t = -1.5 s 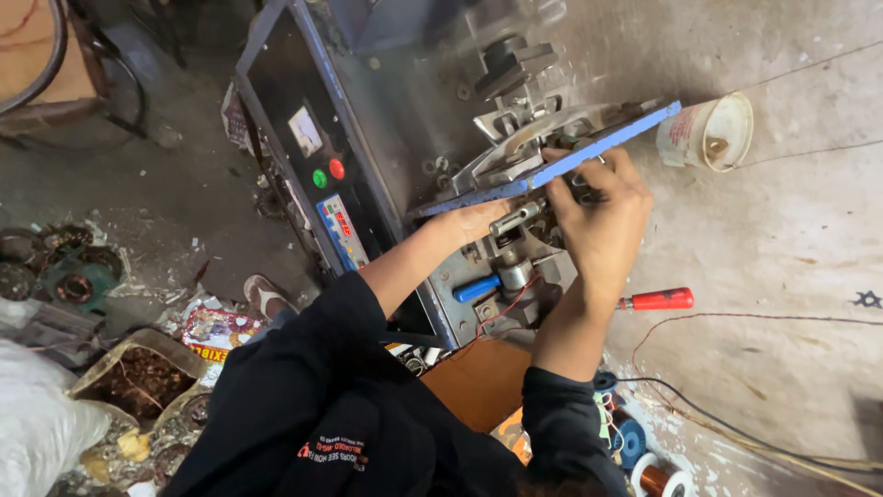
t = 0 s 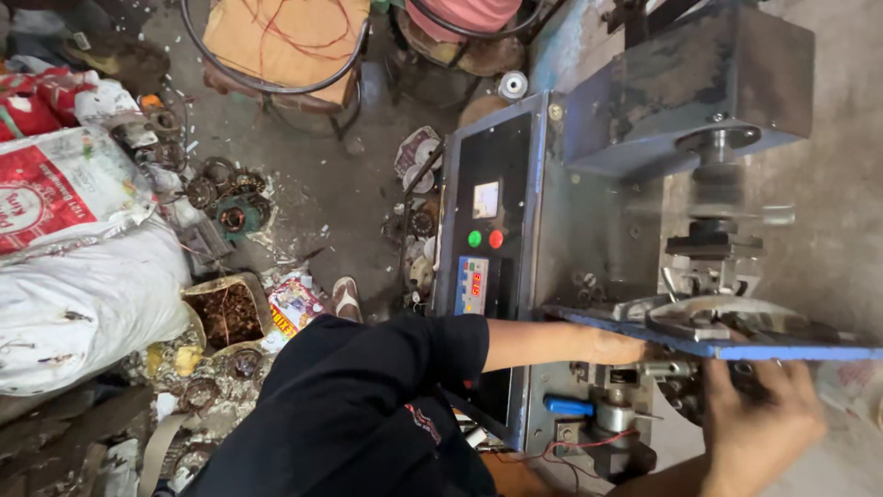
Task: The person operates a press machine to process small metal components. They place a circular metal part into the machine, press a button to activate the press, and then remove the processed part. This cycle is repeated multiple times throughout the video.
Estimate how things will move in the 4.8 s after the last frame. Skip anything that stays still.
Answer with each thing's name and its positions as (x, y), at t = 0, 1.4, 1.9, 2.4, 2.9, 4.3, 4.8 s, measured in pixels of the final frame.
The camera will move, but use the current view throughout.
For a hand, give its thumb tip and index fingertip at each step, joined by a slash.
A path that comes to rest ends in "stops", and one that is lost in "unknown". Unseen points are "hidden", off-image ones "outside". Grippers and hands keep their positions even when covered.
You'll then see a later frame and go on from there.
green-rimmed motor stator with shaft: (717, 373) (702, 337) (701, 343) (701, 344) (702, 342) (713, 346) (730, 349)
left hand: (624, 329)/(635, 328) (642, 308)/(654, 301) (648, 323)/(660, 317) (648, 321)/(660, 314) (655, 310)/(666, 292) (669, 316)/(680, 308) (600, 383)/(604, 383)
right hand: (715, 355)/(741, 333) (715, 324)/(735, 304) stops

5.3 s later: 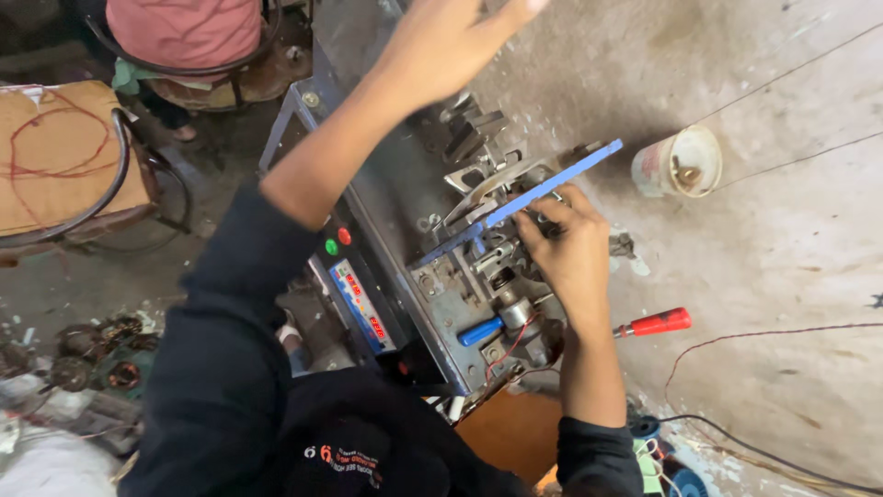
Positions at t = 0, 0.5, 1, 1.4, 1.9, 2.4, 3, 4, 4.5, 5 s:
green-rimmed motor stator with shaft: (541, 224) (536, 231) (534, 231) (532, 222) (528, 219) (538, 238) (529, 254) (549, 256) (542, 252) (534, 249)
rotating metal winding arm with counterweight: (471, 80) (481, 74) (456, 90) (450, 100) stops
left hand: (540, 3)/outside (486, 78)/(493, 41) (417, 92)/(410, 101) (462, 281)/(470, 260) (516, 266)/(510, 234) (511, 267)/(515, 226) (497, 278)/(508, 224) (511, 229)/(522, 217) (518, 221)/(532, 218) (513, 216)/(533, 209)
right hand: (520, 217)/(525, 199) (517, 222)/(524, 202) (515, 219)/(522, 198) (516, 211)/(524, 189) (517, 205)/(523, 179) (526, 240)/(566, 216) (527, 241)/(535, 233) (543, 243)/(552, 229) (532, 233)/(538, 221) (527, 228)/(529, 218)

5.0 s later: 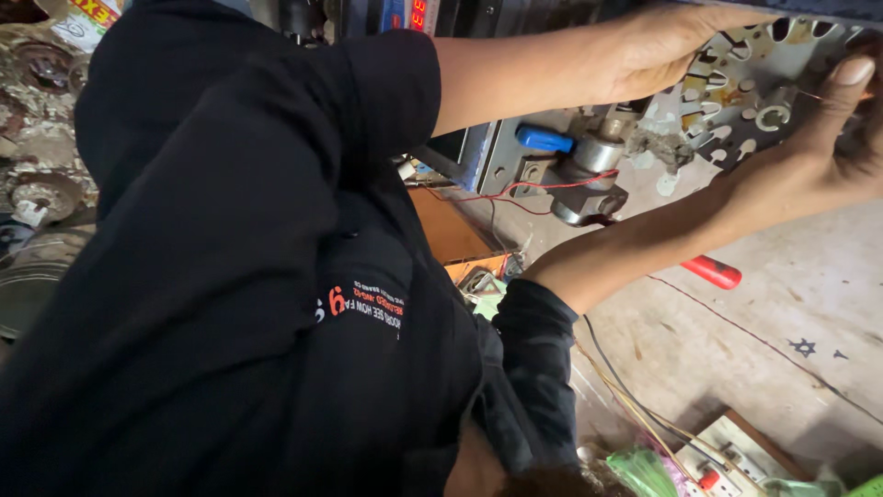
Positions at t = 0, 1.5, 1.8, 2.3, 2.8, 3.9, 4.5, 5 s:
green-rimmed motor stator with shaft: (756, 94) (789, 115) (795, 112) (801, 108) (800, 104) (819, 90) (853, 67) (849, 71)
left hand: (764, 17)/(784, 31) (509, 17)/outside outside (538, 12)/(565, 13) (811, 26)/(808, 41) (788, 24)/(787, 29) (809, 18)/(816, 13) (805, 19)/(805, 14)
right hand: (861, 62)/(867, 47) (842, 73)/outside (852, 74)/outside (865, 64)/outside outside outside outside outside

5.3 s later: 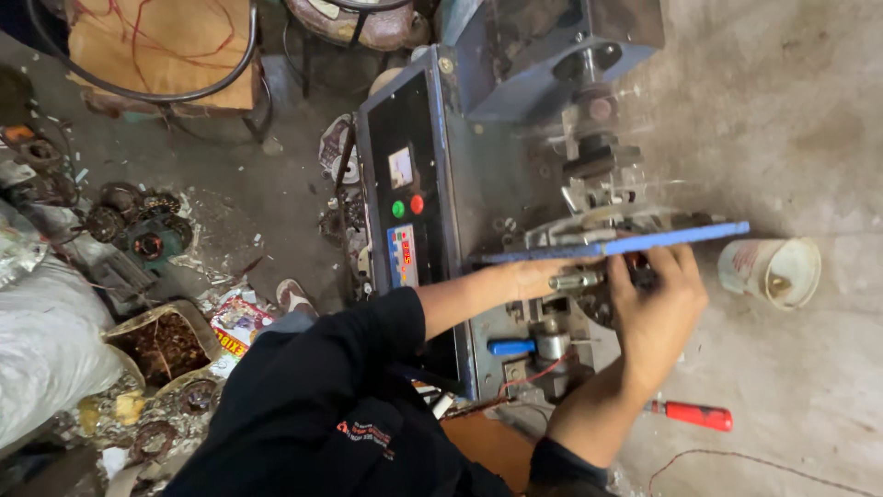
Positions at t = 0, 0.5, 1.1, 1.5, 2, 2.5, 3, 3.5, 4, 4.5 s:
left hand: (593, 256)/(606, 252) (595, 265)/(608, 264) (587, 266)/(599, 264) (585, 269)/(595, 267) (591, 269)/(604, 268) (600, 267)/(613, 267) (591, 271)/(601, 272) (599, 274)/(610, 275) (594, 273)/(605, 272) (584, 264)/(596, 261)
right hand: (620, 253)/(635, 235) (617, 251)/(629, 233) (624, 251)/(635, 228) (628, 258)/(642, 233) (611, 268)/(625, 246) (621, 272)/(635, 250) (623, 256)/(634, 233) (620, 266)/(639, 252) (619, 274)/(638, 264) (617, 264)/(634, 256)

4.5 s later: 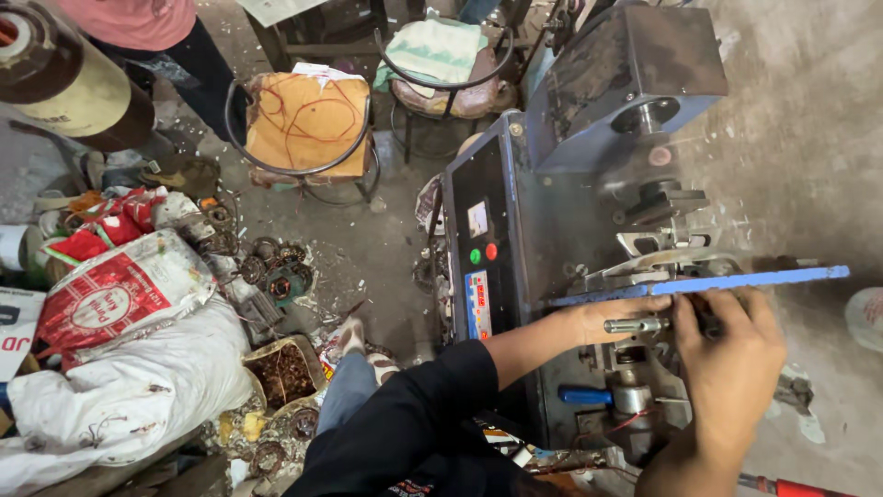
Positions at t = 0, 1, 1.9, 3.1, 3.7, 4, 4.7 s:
green-rimmed motor stator with shaft: (690, 323) (699, 326) (690, 324) (702, 341) stops
left hand: (662, 302)/(677, 299) (653, 298)/(671, 304) (643, 278)/(681, 292) (660, 305)/(688, 306) (642, 314)/(677, 304) (668, 321)/(689, 315) (665, 321)/(688, 316)
right hand: (684, 299)/(703, 292) (685, 291)/(697, 264) (685, 278)/(707, 258) (680, 294)/(690, 271) (686, 302)/(698, 280) (681, 306)/(694, 283) (686, 316)/(702, 301)

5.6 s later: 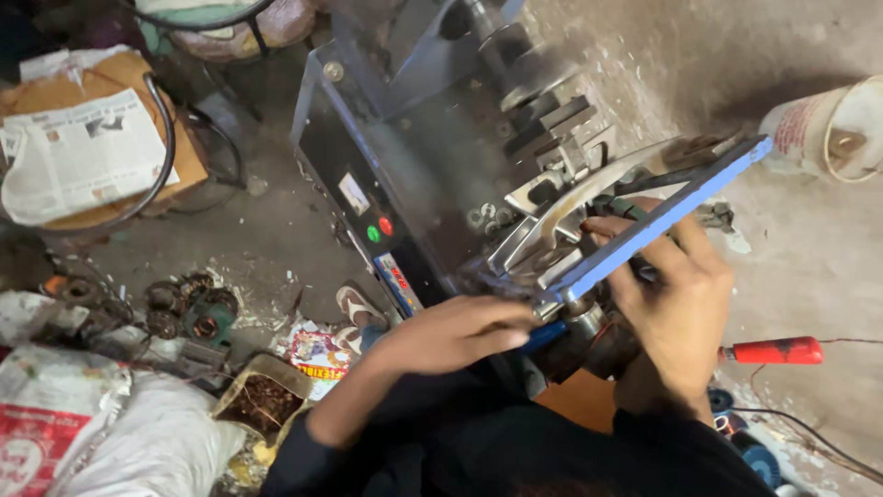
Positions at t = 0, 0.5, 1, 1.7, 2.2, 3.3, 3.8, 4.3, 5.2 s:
rotating metal winding arm with counterweight: (527, 76) (527, 76) (522, 72) (489, 146) stops
left hand: (518, 339)/(538, 314) (404, 146)/(412, 131) (491, 125)/(507, 111) (421, 212)/(412, 189) (591, 281)/(572, 231) (591, 291)/(587, 254) (585, 291)/(583, 249) (587, 281)/(589, 237) (586, 279)/(590, 257)
right hand: (603, 246)/(605, 217) (602, 256)/(603, 224) (607, 250)/(609, 221) (612, 242)/(610, 214) (605, 245)/(610, 220) (609, 268)/(670, 256) (597, 269)/(677, 230) (598, 273)/(668, 249) (600, 261)/(670, 238)

